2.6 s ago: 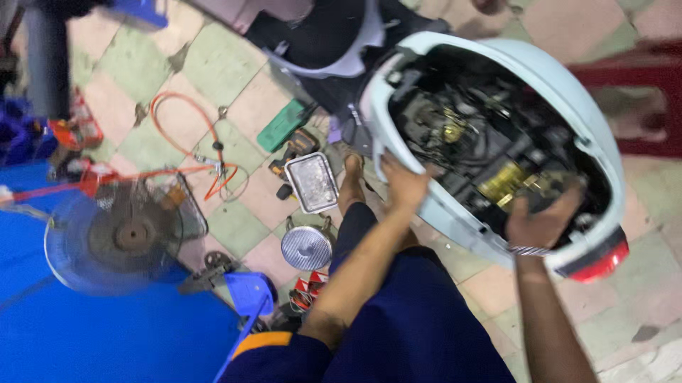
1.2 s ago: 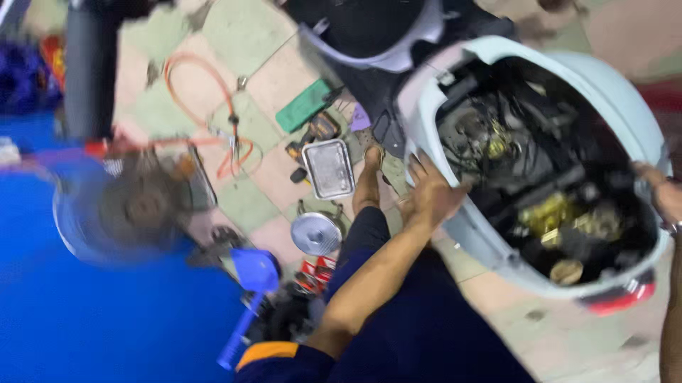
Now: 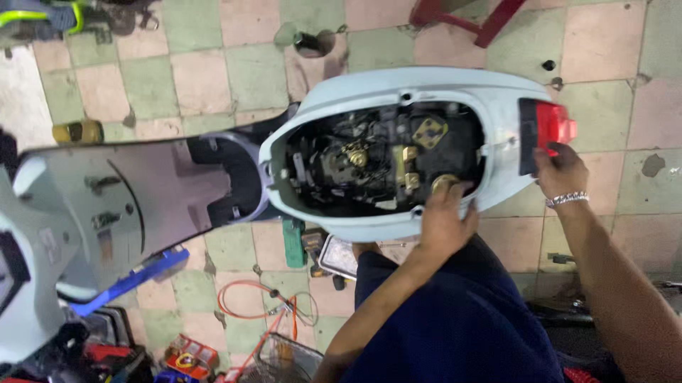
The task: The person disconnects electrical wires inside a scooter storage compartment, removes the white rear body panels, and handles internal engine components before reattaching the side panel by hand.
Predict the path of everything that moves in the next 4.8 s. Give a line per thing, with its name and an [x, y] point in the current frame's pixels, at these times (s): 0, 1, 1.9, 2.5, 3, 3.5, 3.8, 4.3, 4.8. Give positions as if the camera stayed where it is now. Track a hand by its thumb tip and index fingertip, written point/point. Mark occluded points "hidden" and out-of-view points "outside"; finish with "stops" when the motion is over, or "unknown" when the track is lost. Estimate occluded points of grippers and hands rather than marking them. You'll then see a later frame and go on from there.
pale blue scooter rear body panel with red tail light: [416, 154] [443, 142] [430, 151] [394, 163] [358, 180] [349, 177] [352, 177] [343, 166] [372, 152]
left hand: [471, 206]/[459, 188] [508, 142]/[496, 140] [502, 162]/[487, 151] [321, 233]/[290, 248] [325, 228]/[296, 234] [314, 220]/[291, 230] [319, 225]/[291, 231] [309, 224]/[272, 225] [316, 224]/[283, 224]
right hand: [534, 158]/[540, 156] [558, 116]/[546, 129] [534, 123]/[521, 130] [404, 137]/[408, 102] [389, 126]/[348, 92] [385, 121]/[345, 86] [391, 121]/[349, 83] [402, 207]/[415, 171] [418, 238]/[415, 219]

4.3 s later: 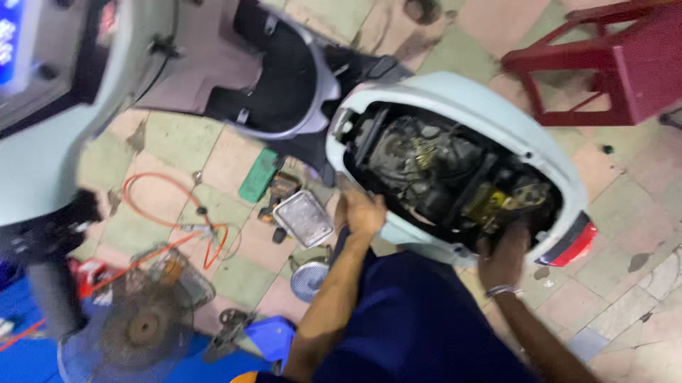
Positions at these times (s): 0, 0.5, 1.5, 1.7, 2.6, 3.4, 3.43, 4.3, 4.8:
pale blue scooter rear body panel with red tail light: [458, 170] [482, 172] [436, 172] [447, 168] [453, 168] [436, 166] [429, 162] [384, 179] [389, 174]
left hand: [379, 196]/[336, 173] [374, 197]/[347, 178] [335, 162]/[332, 160] [342, 159]/[339, 155] [344, 168]/[346, 171] [355, 187]/[368, 185] [355, 188]/[366, 184] [369, 189]/[373, 181] [377, 182]/[385, 172]
right hand: [479, 237]/[514, 218] [467, 267]/[472, 250] [356, 207]/[369, 205] [361, 208]/[379, 210] [355, 203]/[371, 200] [355, 207]/[370, 183] [357, 208]/[370, 183] [379, 199]/[384, 182] [378, 199]/[383, 182]

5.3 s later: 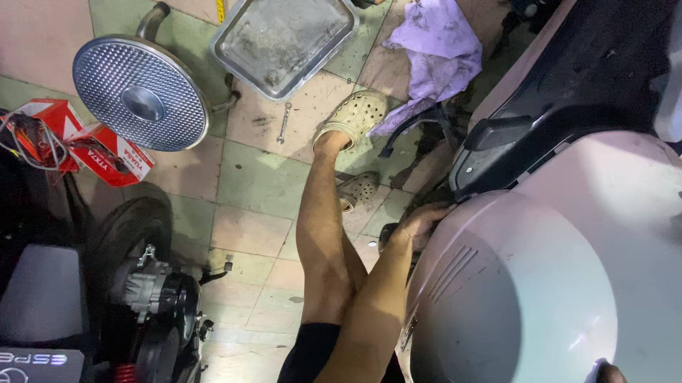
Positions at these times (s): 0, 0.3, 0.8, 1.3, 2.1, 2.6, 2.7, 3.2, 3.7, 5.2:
pale blue scooter rear body panel with red tail light: [549, 277] [547, 278] [549, 278] [560, 289] [551, 279] outside outside outside outside [625, 379]
left hand: [449, 206]/[460, 208] [457, 210]/[461, 208] [462, 209]/[461, 210] [463, 212]/[464, 216] [443, 200]/[440, 194] outside outside outside outside outside
right hand: [578, 337]/[604, 326] [579, 338]/[605, 327] [579, 336]/[607, 327] [577, 331]/[605, 322] [583, 349]/[607, 337] outside outside outside outside [507, 318]/[478, 315]

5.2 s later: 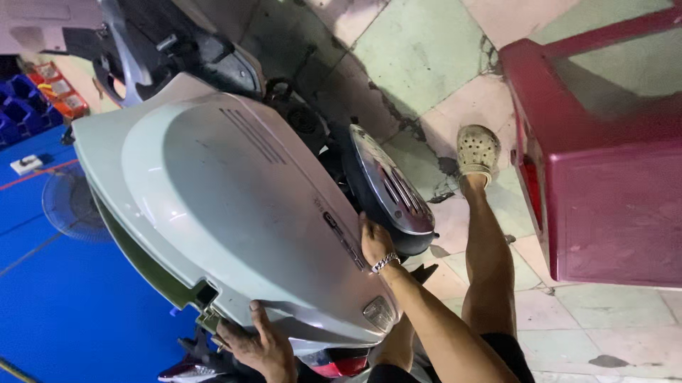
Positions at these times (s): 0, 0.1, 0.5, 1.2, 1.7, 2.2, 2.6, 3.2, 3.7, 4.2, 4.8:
pale blue scooter rear body panel with red tail light: [234, 218] [237, 218] [227, 212] [259, 211] [314, 148] [310, 141] [334, 186] [298, 228] [285, 199] stops
silver U-shaped grab rail: [133, 72] [133, 72] [133, 72] [133, 72] [133, 72] [133, 72] [133, 72] [133, 72] [44, 287] outside [290, 381]
left hand: [255, 303]/[221, 312] [254, 310]/[226, 315] [257, 307]/[226, 312] [277, 329]/[228, 328] [319, 316]/[333, 302] [319, 311]/[328, 296] [204, 233]/[217, 229] [160, 111]/[142, 81] [65, 333]/[52, 293] outside outside/[270, 373]
right hand: [363, 213]/[359, 227] [363, 218]/[361, 233] [391, 264]/[397, 250] [404, 285]/[411, 278] [413, 278]/[410, 276] [406, 282]/[409, 282] [249, 342]/[270, 338] [131, 289]/[138, 270] [94, 373]/[119, 344] outside/[290, 374] outside/[297, 371]

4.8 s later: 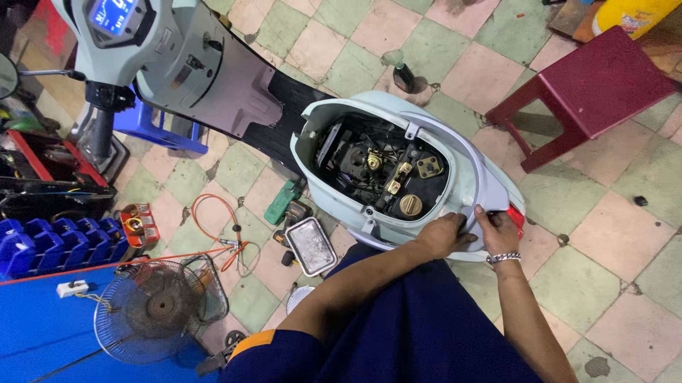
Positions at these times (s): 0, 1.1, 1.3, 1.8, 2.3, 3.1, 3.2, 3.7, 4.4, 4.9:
silver U-shaped grab rail: [485, 202] hidden hidden hidden hidden hidden hidden hidden [480, 215] [480, 215]
handful of small metal bolts: [276, 118] [276, 118] [276, 118] [277, 117] [283, 107] [287, 105] [285, 107] [282, 100] [322, 173] [374, 196]
single metal bolt: hidden hidden hidden hidden hidden hidden hidden hidden [350, 214] [438, 171]
left hand: [475, 240]/[459, 225] [276, 143]/[274, 144] [278, 138]/[277, 137] [277, 126]/[272, 126] [287, 118]/[283, 116] [290, 113]/[287, 107] [285, 118]/[287, 108] [290, 105]/[289, 108] [327, 173]/[334, 176] [380, 182]/[378, 190]
right hand: [476, 209]/[483, 211] [287, 140]/[293, 131] [262, 138]/[267, 132] [269, 139]/[275, 134] [269, 138]/[273, 135] [269, 140]/[274, 137] [270, 139]/[275, 136] [272, 123]/[276, 118] [349, 208]/[352, 204] [443, 174]/[447, 172]

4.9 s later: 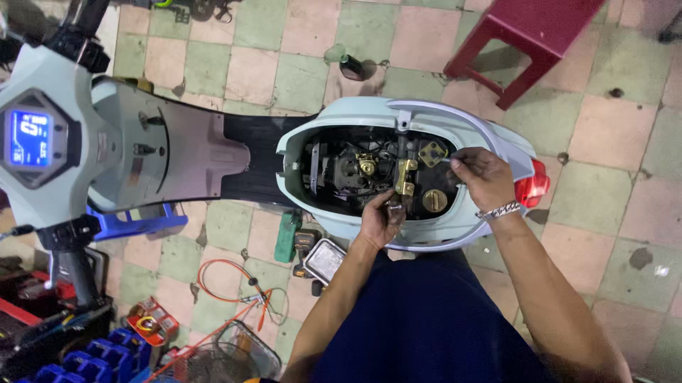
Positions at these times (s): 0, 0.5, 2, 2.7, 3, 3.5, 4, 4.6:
silver U-shaped grab rail: [511, 181] [510, 174] [497, 156] [496, 151] stops
single metal bolt: [448, 161] [408, 125] hidden [402, 124] [401, 124] [401, 125] [400, 125] hidden
left hand: [389, 192]/[392, 201] [426, 250]/[424, 246] [393, 113]/[390, 100] stops
right hand: [455, 162]/[456, 158] [413, 128]/[413, 123] [450, 124]/[458, 112] [402, 126]/[407, 121] [398, 125]/[412, 118] [399, 129]/[408, 117] [400, 127]/[410, 123] [404, 131]/[404, 121]

